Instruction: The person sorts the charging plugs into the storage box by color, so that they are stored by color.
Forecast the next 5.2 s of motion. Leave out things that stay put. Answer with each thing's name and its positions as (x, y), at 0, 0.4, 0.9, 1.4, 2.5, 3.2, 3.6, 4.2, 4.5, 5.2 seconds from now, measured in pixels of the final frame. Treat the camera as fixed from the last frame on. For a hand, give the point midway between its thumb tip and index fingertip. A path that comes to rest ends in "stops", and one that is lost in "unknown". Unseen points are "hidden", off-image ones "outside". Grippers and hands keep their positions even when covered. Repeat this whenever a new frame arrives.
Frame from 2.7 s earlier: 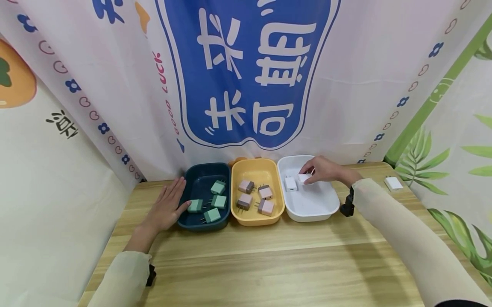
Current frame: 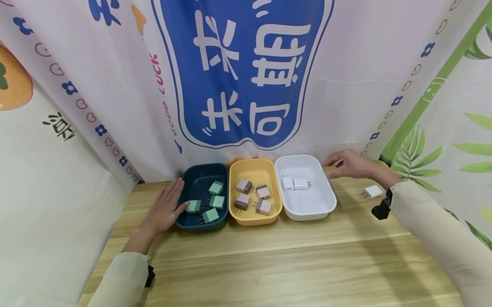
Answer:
white charging plug: (373, 192) (373, 192) (373, 192) (373, 192) (371, 192) (371, 193) (371, 193) (370, 192) (367, 188) (355, 181)
right hand: (318, 172) (329, 175) (342, 182) (354, 187) (362, 193) (360, 195) (359, 196) (358, 193) (355, 189) (344, 182)

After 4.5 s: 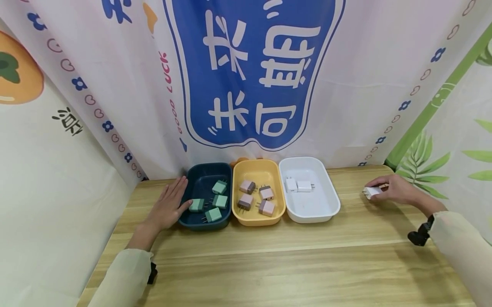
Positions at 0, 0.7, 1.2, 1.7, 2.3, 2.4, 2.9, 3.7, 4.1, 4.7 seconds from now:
white charging plug: (373, 192) (361, 184) (350, 181) (338, 178) (323, 180) (321, 181) (315, 186) (312, 194) (311, 196) (310, 199)
right hand: (360, 193) (349, 186) (338, 182) (327, 180) (312, 182) (310, 183) (303, 188) (299, 196) stops

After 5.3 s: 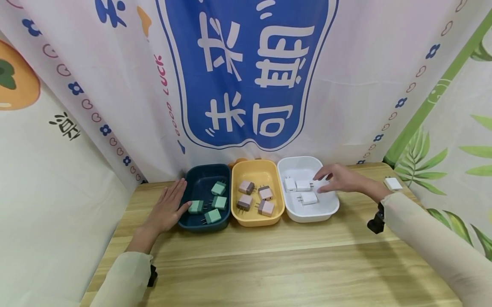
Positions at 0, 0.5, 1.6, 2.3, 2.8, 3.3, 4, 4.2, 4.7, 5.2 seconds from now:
right hand: (309, 187) (323, 181) (358, 181) (373, 183) (375, 185) (377, 186) (378, 187) stops

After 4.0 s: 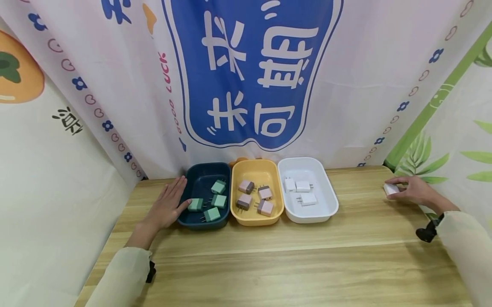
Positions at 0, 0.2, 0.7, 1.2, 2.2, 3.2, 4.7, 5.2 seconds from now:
white charging plug: (391, 189) (390, 190) (391, 191) (390, 192) (382, 190) (367, 186) (341, 190) (332, 193)
right hand: (378, 190) (378, 191) (378, 191) (379, 193) (372, 189) (358, 185) (332, 193) (323, 195)

